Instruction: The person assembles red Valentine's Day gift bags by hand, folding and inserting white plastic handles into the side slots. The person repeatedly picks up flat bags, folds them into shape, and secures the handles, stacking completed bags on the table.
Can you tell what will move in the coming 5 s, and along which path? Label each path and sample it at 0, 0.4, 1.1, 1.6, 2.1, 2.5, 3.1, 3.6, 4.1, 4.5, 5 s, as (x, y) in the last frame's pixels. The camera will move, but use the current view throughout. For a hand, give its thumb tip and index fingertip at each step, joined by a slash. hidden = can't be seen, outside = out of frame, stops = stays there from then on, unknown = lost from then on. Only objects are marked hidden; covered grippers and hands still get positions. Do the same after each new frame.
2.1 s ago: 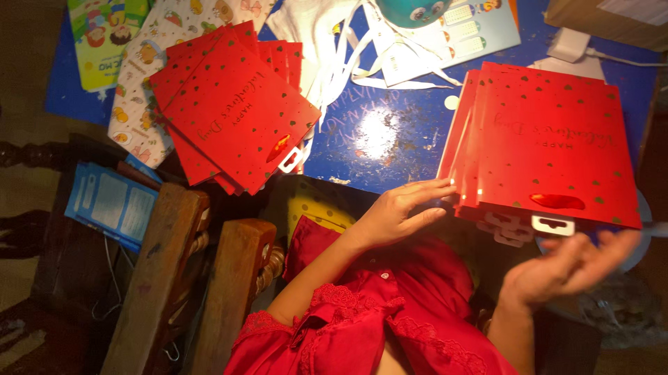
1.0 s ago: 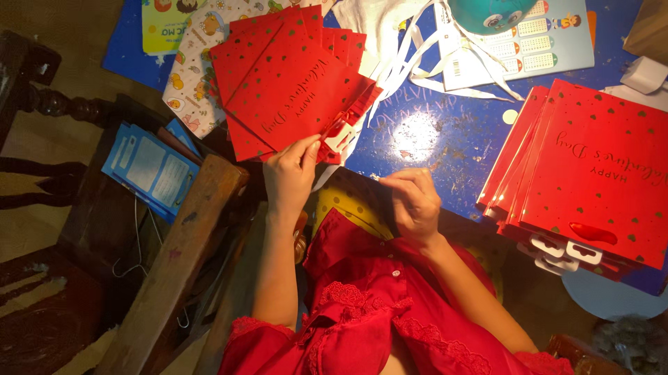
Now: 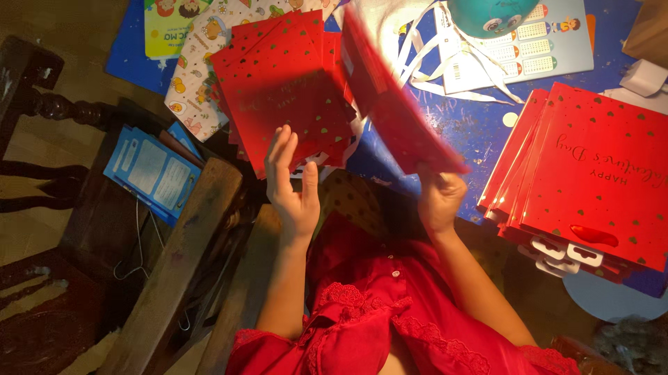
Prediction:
red Valentine's gift bag: (397, 104) (416, 129) (405, 133) (421, 125) outside (610, 182) (601, 166) stops
red Valentine's gift bag: (282, 94) (282, 94) (282, 94) (282, 94) (282, 94) (282, 94) (282, 94) (275, 86) (297, 111) (301, 109) (335, 109)
left hand: (312, 161)/(294, 135) (328, 151)/(315, 127) (416, 157)/(398, 121) (417, 169)/(406, 131) (458, 193)/(466, 165) (474, 217)/(485, 194) (310, 166)/(307, 152) (290, 154)/(278, 139) (326, 150)/(319, 148) (335, 157)/(327, 158) (356, 163)/(345, 164)
right hand: (422, 162)/(419, 158) (449, 166)/(443, 163) (431, 169)/(422, 167) (439, 180)/(441, 192) (635, 266)/(667, 251) (545, 247)/(560, 226) (428, 208)/(432, 187) (413, 202)/(406, 187) (367, 164)/(368, 135) (355, 148)/(356, 134) (361, 166)/(363, 149)

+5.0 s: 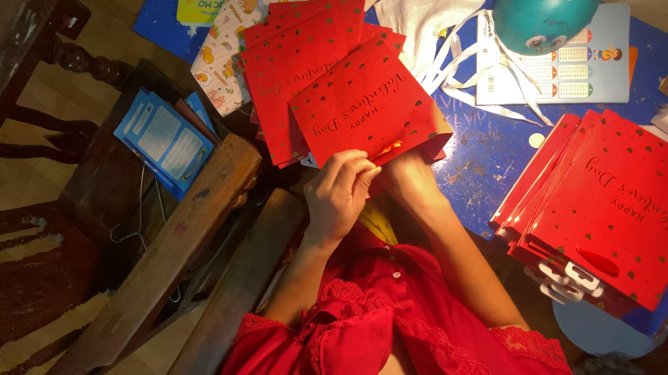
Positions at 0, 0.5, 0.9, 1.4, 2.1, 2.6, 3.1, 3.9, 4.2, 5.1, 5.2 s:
red Valentine's gift bag: (365, 109) (360, 108) (360, 109) (389, 109) (388, 147) (460, 172) (623, 207) (607, 184) stops
red Valentine's gift bag: (290, 78) (290, 78) (290, 78) (290, 78) (290, 78) (290, 78) (290, 78) (304, 92) (295, 97) stops
left hand: (378, 166)/(368, 165) (366, 153)/(356, 153) (379, 171)/(371, 169) (371, 182)/(366, 177) (348, 165)/(351, 148) (408, 221)/(418, 177) (424, 228)/(437, 200) (310, 159)/(305, 127) (315, 163)/(305, 127) (334, 145)/(332, 135) (341, 153)/(339, 135)
right hand: (377, 168)/(381, 152) (399, 193)/(397, 176) (421, 172)/(418, 149) (419, 171)/(410, 167) (409, 208)/(406, 196) (508, 242)/(509, 231) (627, 305)/(657, 292) (439, 228)/(433, 224) (415, 229)/(406, 222) (367, 155)/(366, 137) (368, 153)/(368, 134)

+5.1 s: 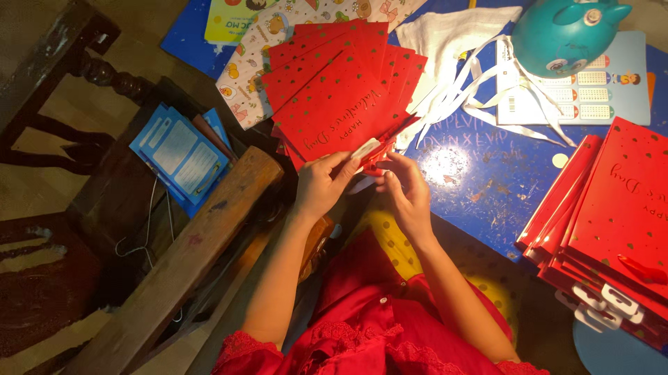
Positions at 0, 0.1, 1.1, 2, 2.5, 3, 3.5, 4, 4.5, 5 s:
red Valentine's gift bag: (339, 112) (340, 112) (335, 117) (350, 119) (354, 148) (428, 168) (638, 204) outside outside outside
left hand: (358, 162)/(356, 152) (364, 170)/(362, 152) (357, 166)/(370, 152) (376, 186)/(376, 184) (325, 168)/(341, 147) (372, 181)/(380, 168) (477, 287)/(497, 236) (489, 291)/(506, 276) (403, 195)/(410, 180) (351, 169)/(341, 144)
right hand: (389, 173)/(388, 155) (391, 171)/(390, 152) (380, 174)/(383, 164) (411, 166)/(411, 146) (423, 209)/(421, 198) (446, 239)/(449, 233) (581, 309)/(588, 302) outside/(665, 366) (507, 282)/(514, 264) (444, 252)/(446, 244)

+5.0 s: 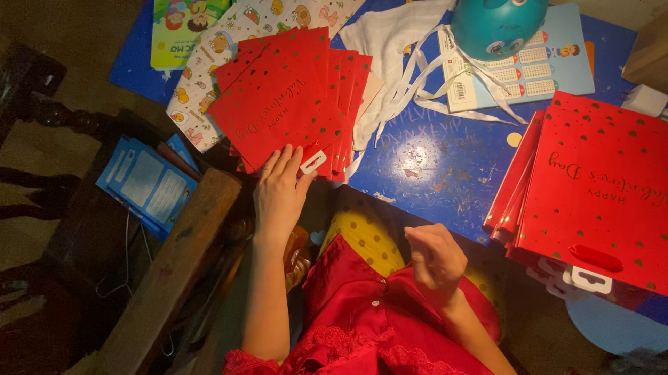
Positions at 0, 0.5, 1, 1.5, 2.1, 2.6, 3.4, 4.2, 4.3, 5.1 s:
red Valentine's gift bag: (278, 109) (336, 123) (373, 144) (374, 145) (372, 148) (410, 128) (389, 178) (636, 218) (635, 239) (602, 208)
left hand: (313, 171)/(298, 147) (335, 173)/(340, 183) (392, 217)/(393, 183) (382, 209)/(384, 182) (382, 204)/(386, 190) (398, 215)/(392, 181) (364, 209)/(324, 164) (489, 291)/(511, 260) (494, 295)/(517, 266) (512, 247)/(524, 208)
right hand: (412, 238)/(411, 230) (393, 215)/(389, 200) (406, 208)/(407, 175) (412, 204)/(405, 180) (421, 200)/(406, 187) (434, 209)/(433, 196) (427, 231)/(424, 214) (592, 307)/(582, 292) (612, 328)/(604, 307) (499, 264)/(547, 225)

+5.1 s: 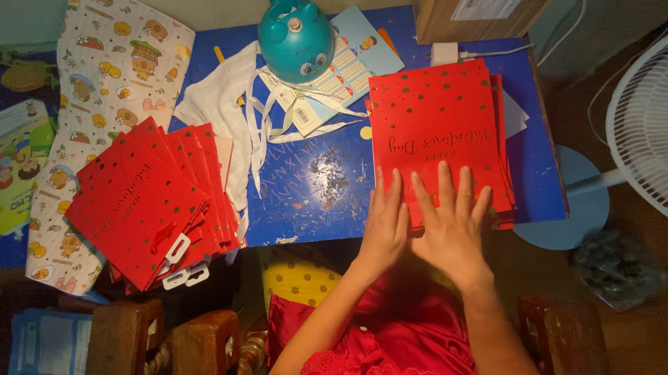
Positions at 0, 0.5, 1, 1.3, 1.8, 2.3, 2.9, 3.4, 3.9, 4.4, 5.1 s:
red Valentine's gift bag: (436, 141) (438, 109) (409, 112) stops
red Valentine's gift bag: (136, 208) (136, 208) (136, 208) (135, 191) (130, 186) (176, 188) (198, 183) (198, 184) (197, 182) (204, 180) (202, 180)
left hand: (404, 206)/(394, 170) (408, 168)/(396, 136) (298, 201)/(286, 177) (221, 210)/(199, 188) (175, 224)/(161, 221) (231, 201)/(230, 197) (252, 198)/(254, 191) (258, 201)/(262, 192) (252, 195)/(252, 182) (253, 197)/(252, 183) (273, 222)/(248, 181)
right hand: (405, 225)/(415, 174) (410, 188)/(417, 140) (312, 233)/(298, 187) (225, 211)/(205, 179) (214, 192)/(202, 169) (256, 185)/(252, 175) (268, 189)/(266, 194) (269, 190)/(268, 196) (266, 209)/(254, 190) (270, 209)/(264, 200) (275, 206)/(268, 195)

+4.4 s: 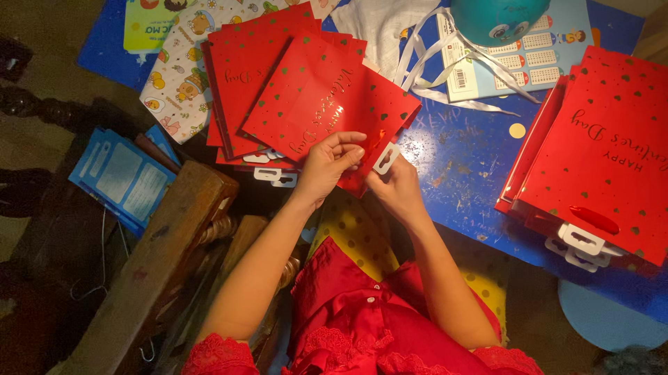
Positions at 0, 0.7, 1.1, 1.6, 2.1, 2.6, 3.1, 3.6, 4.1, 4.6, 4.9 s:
red Valentine's gift bag: (330, 109) (330, 109) (334, 104) (327, 129) (364, 133) (372, 131) (380, 131) (383, 131) (383, 132) (383, 138) (382, 138)
left hand: (361, 150)/(366, 136) (367, 184)/(369, 133) (370, 179)/(378, 148) (396, 187)/(388, 170) (311, 145)/(312, 128) (336, 148)/(338, 130) (379, 173)/(371, 145) (410, 171)/(411, 152) (417, 174)/(418, 165) (413, 172)/(411, 171) (410, 169)/(408, 176)
right hand: (369, 170)/(367, 159) (374, 170)/(372, 155) (417, 139)/(435, 116) (392, 139)/(384, 132) (414, 196)/(401, 176) (413, 198)/(454, 169) (416, 194)/(420, 188) (414, 210)/(408, 199) (428, 191)/(430, 179) (423, 186)/(447, 174) (420, 181)/(448, 162)

